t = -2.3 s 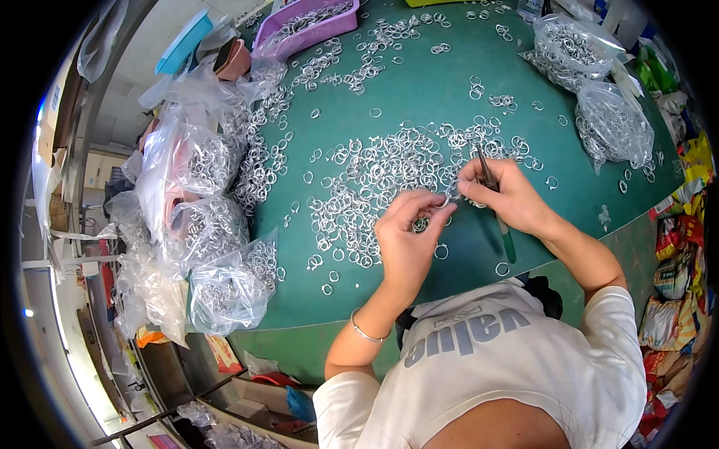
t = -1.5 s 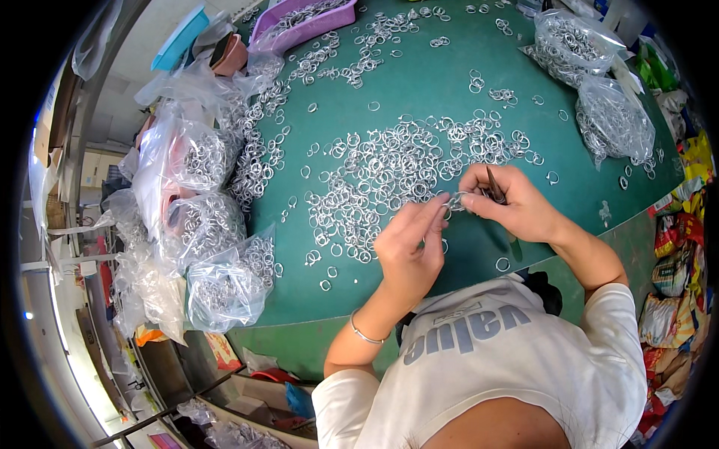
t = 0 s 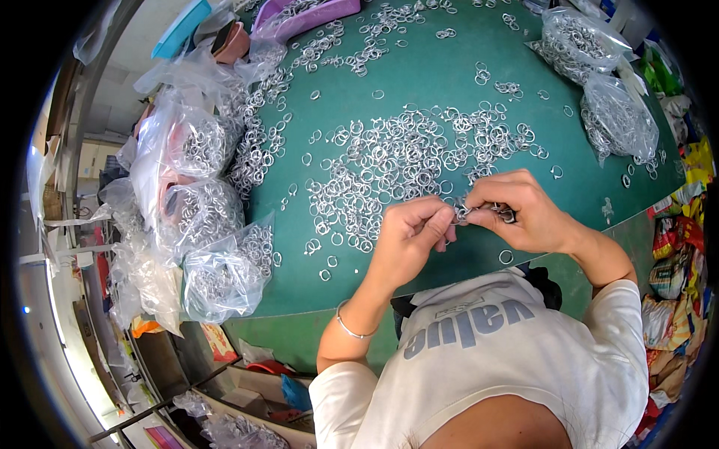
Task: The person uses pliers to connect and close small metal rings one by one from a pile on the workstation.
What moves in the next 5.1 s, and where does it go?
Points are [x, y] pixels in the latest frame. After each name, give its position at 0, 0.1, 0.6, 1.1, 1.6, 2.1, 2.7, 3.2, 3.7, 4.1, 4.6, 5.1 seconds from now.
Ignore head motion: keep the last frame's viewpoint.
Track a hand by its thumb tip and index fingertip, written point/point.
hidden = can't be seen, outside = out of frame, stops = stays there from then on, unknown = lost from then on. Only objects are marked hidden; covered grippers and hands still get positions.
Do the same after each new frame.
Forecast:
green-handled pliers: [507, 213] [506, 216] [503, 189] [494, 179] [500, 171] [500, 172] [498, 177] [499, 172] [499, 169] [502, 177] [498, 172] [491, 180]
linked silver rings: [461, 212] [461, 215] [454, 198] hidden hidden hidden hidden hidden hidden hidden hidden hidden
short chain of silver rings: hidden hidden hidden [446, 181] [444, 185] [442, 189] [452, 194] [455, 190] [445, 188] [451, 185] [428, 174] [427, 180]
left hand: [449, 210]/[454, 230] [451, 212]/[454, 234] [431, 192]/[440, 200] [437, 183]/[441, 182] [419, 178]/[411, 162] [437, 179]/[440, 171] [447, 190]/[441, 161] [448, 193]/[447, 170] [442, 195]/[437, 173] [445, 196]/[438, 174] [423, 181]/[421, 172] [427, 187]/[421, 179]
right hand: [471, 219]/[478, 212] [471, 224]/[477, 216] [464, 197]/[470, 196] [458, 179]/[462, 186] [469, 172]/[467, 182] [465, 185]/[459, 174] [459, 174]/[453, 170] [462, 171]/[462, 174] [461, 167]/[462, 165] [464, 179]/[461, 174] [466, 163]/[464, 152] [473, 183]/[471, 162]

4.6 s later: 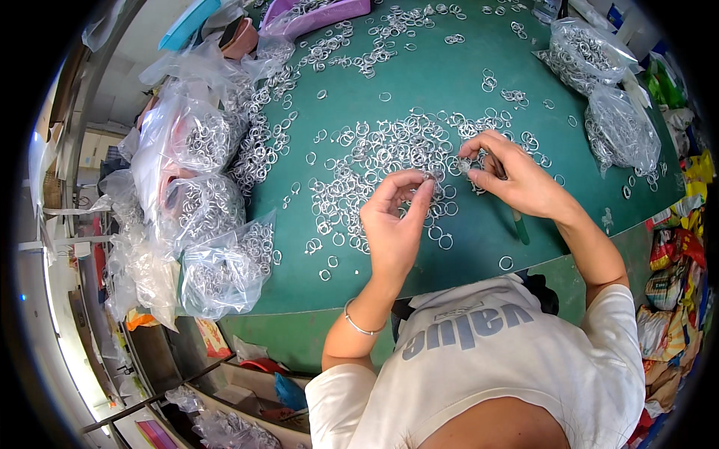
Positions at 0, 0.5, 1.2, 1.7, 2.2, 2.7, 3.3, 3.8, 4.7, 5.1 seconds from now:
green-handled pliers: [502, 180] [495, 187] [483, 208] [483, 208] [485, 214] [482, 211] [486, 204] [487, 191] [487, 193] [492, 187]
short chain of silver rings: [433, 178] [431, 185] [467, 206] [466, 207] [470, 214] [466, 213] [452, 204] [451, 200] [450, 208] [452, 201]
left hand: [428, 186]/[426, 176] [431, 191]/[425, 184] [463, 217]/[458, 208] [472, 220]/[469, 201] [477, 228]/[475, 204] [470, 227]/[467, 201] [459, 217]/[455, 191] [446, 199]/[454, 186] [440, 208]/[446, 194] [440, 211]/[442, 199]
right hand: [470, 170]/[469, 159] [476, 189]/[475, 169] [474, 216]/[473, 191] [478, 215]/[486, 203] [477, 217]/[485, 204] [476, 203]/[479, 199] [480, 201]/[482, 190] [461, 197]/[455, 207] [455, 219]/[454, 203] [459, 201]/[460, 194]

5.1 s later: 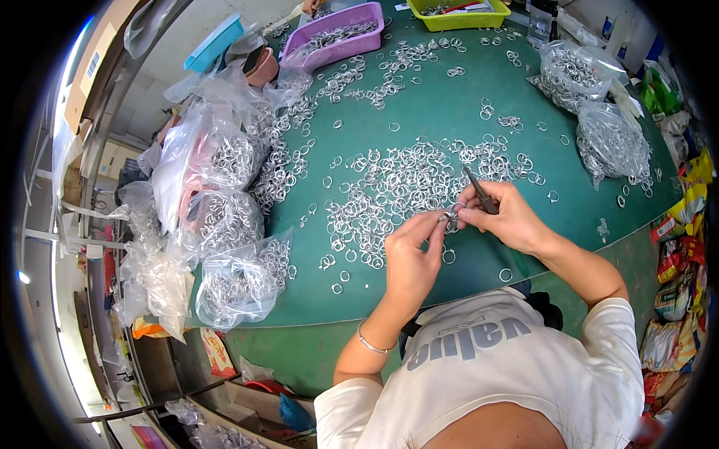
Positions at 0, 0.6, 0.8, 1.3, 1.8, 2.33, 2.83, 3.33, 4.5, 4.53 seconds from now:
green-handled pliers: [488, 202] [488, 229] [487, 227] [484, 227] [490, 227] [494, 224] [482, 209] [482, 218] [486, 258] [486, 259]
short chain of silver rings: [453, 216] [455, 223] [454, 222] [456, 231] [463, 235] [468, 235] [448, 217] [451, 227] [460, 255] [460, 255]
left hand: [442, 225]/[444, 215] [447, 230]/[449, 226] [444, 227]/[449, 222] [448, 228]/[459, 234] [453, 233]/[462, 244] [457, 229]/[465, 243] [441, 218]/[451, 218] [438, 235]/[439, 234] [451, 256]/[455, 256] [451, 256]/[454, 257]
right hand: [458, 215]/[460, 210] [466, 225]/[466, 217] [470, 230]/[465, 217] [468, 230]/[468, 220] [472, 228]/[477, 226] [477, 225]/[483, 222] [462, 209]/[459, 213] [457, 224]/[464, 228] [477, 263]/[478, 254] [477, 264]/[478, 255]

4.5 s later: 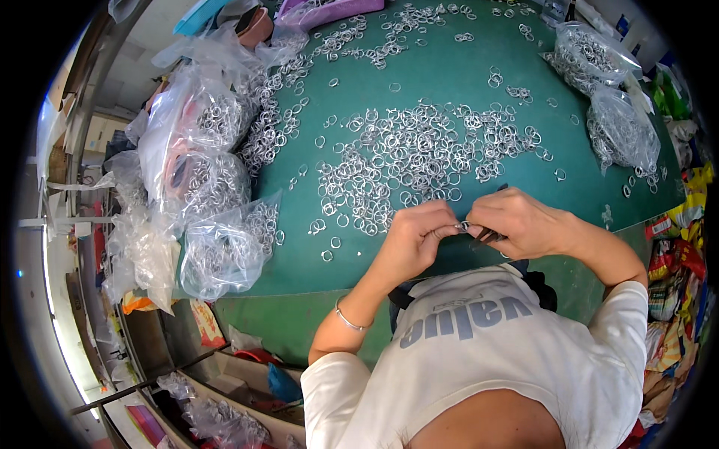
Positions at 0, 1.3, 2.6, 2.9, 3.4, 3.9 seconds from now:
green-handled pliers: [490, 232] [474, 141] [595, 120] [589, 130] [590, 112] [582, 108]
left hand: [452, 227]/[455, 227] [419, 193]/[427, 179] [483, 165]/[487, 130] [506, 197]/[517, 153] [496, 163]/[503, 133] [538, 179]/[549, 148]
right hand: [480, 237]/[482, 227] [465, 143]/[465, 134] [578, 105]/[574, 99] [569, 114]/[569, 116] [575, 97]/[575, 122] [567, 104]/[567, 111]

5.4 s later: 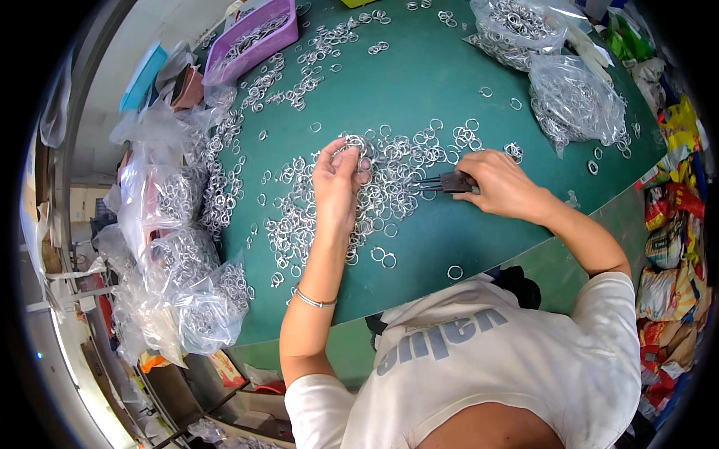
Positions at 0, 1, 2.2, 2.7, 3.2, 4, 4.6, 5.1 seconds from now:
green-handled pliers: [457, 182] [469, 143] [439, 189] [433, 190] [440, 208] [438, 212] [435, 218] [441, 210]
linked silver rings: hidden [446, 167] [414, 212] [393, 203] [383, 206] [407, 217] [409, 220] [391, 210]
left hand: [356, 151]/[348, 140] [389, 190]/[386, 160] [410, 210]/[404, 191] [391, 213]/[389, 201] [386, 220]/[375, 204] [410, 231]/[398, 202] [419, 240]/[413, 209] [393, 218]/[395, 201]
right hand: [465, 191]/[468, 180] [455, 159]/[450, 164] [415, 208]/[421, 203] [412, 209]/[423, 203] [431, 223]/[441, 203] [438, 222]/[431, 198] [443, 219]/[441, 212] [445, 216]/[445, 206]

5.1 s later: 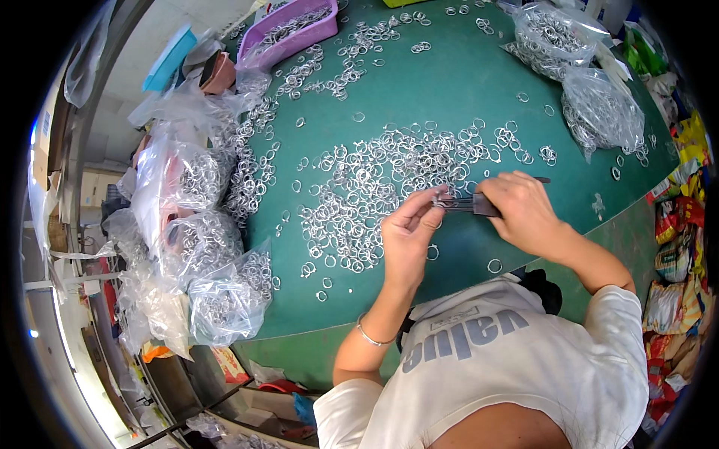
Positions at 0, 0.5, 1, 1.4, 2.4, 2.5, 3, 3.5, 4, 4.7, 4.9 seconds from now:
green-handled pliers: [485, 204] [473, 196] [483, 185] [475, 181] [481, 184] [483, 172] [474, 152] [442, 191] [423, 194] [410, 207] [433, 171]
handful of silver rings: hidden hidden hidden hidden hidden hidden hidden hidden [362, 212] [324, 218] [308, 227]
left hand: [443, 208]/[444, 192] [442, 206]/[454, 194] [437, 217]/[441, 208] [433, 207]/[441, 201] [419, 224]/[419, 228] [404, 219]/[406, 217] [409, 211]/[409, 185] [353, 198]/[357, 182] [392, 231]/[388, 204] [318, 221]/[308, 200] [305, 223]/[299, 206]
right hand: [489, 210]/[490, 200] [456, 208]/[451, 215] [461, 199]/[455, 192] [463, 191]/[465, 188] [483, 196]/[477, 186] [481, 182]/[479, 174] [472, 161]/[477, 154] [448, 199]/[440, 181] [425, 203]/[421, 181] [418, 211]/[409, 198] [440, 180]/[433, 172]

